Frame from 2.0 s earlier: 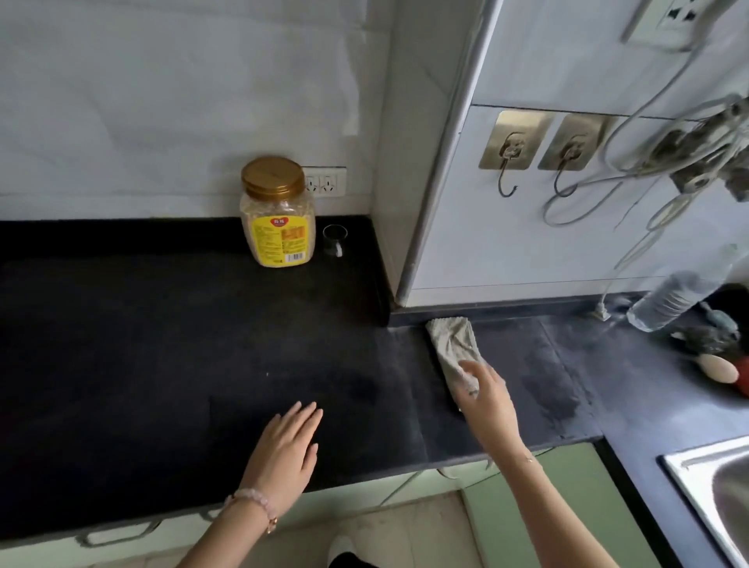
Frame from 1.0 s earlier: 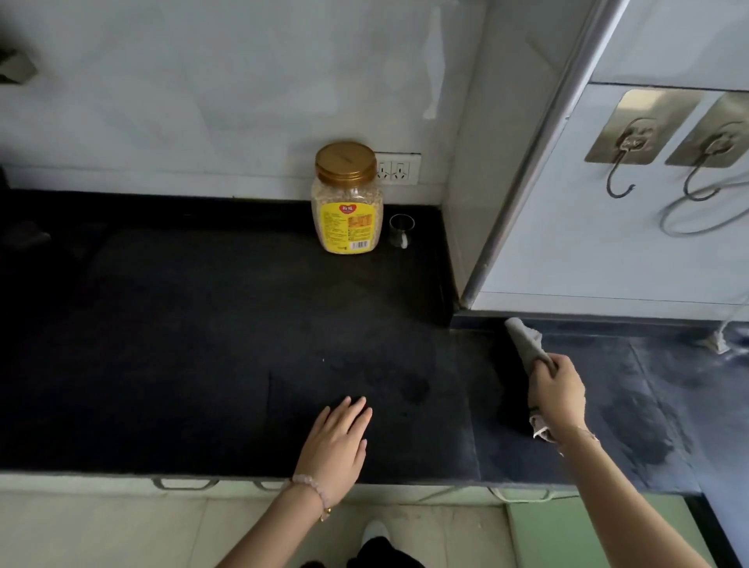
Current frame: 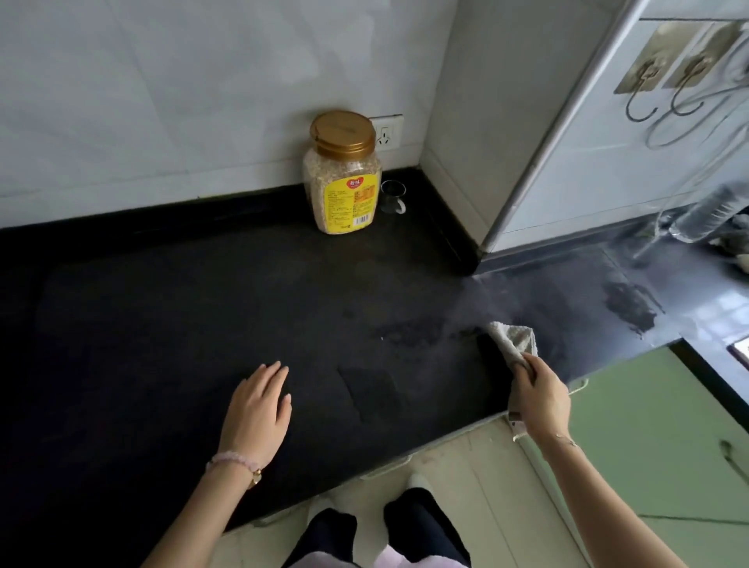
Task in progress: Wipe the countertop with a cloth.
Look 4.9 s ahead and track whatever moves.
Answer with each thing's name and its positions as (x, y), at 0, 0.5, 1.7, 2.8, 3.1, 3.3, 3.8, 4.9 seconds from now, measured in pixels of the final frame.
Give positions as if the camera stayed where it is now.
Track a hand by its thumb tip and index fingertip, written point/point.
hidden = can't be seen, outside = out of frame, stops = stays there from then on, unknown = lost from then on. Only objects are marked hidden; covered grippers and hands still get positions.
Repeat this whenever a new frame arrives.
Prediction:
grey cloth: (518, 367) (508, 362) (434, 352) (292, 381) (337, 405) (393, 366) (296, 338) (340, 406)
left hand: (286, 399)/(284, 371) (282, 400)/(281, 378) (206, 464)/(209, 430) (140, 466)/(165, 436) (150, 464)/(163, 435) (154, 462)/(168, 436) (165, 465)/(178, 432) (155, 461)/(178, 430)
right hand: (521, 366)/(512, 365) (492, 363)/(494, 352) (424, 372)/(425, 348) (275, 409)/(279, 383) (323, 441)/(330, 413) (378, 390)/(387, 364) (283, 363)/(284, 337) (325, 439)/(327, 412)

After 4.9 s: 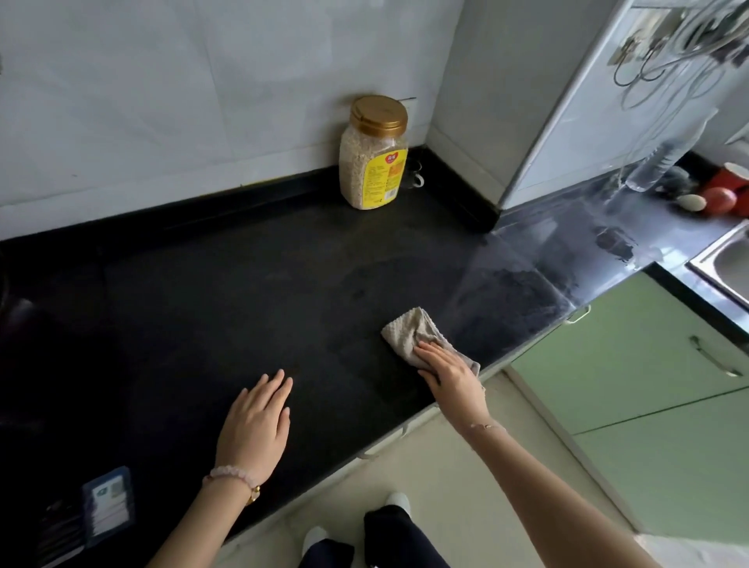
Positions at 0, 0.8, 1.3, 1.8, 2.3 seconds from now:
grey cloth: (423, 343) (557, 333) (656, 322) (641, 226) (578, 220)
left hand: (284, 407)/(287, 385) (412, 370)/(413, 356) (518, 343)/(517, 324) (533, 272)/(518, 270) (542, 258)/(519, 274)
right hand: (419, 369)/(414, 348) (569, 326)/(560, 325) (663, 311)/(660, 308) (644, 219)/(641, 212) (577, 237)/(568, 224)

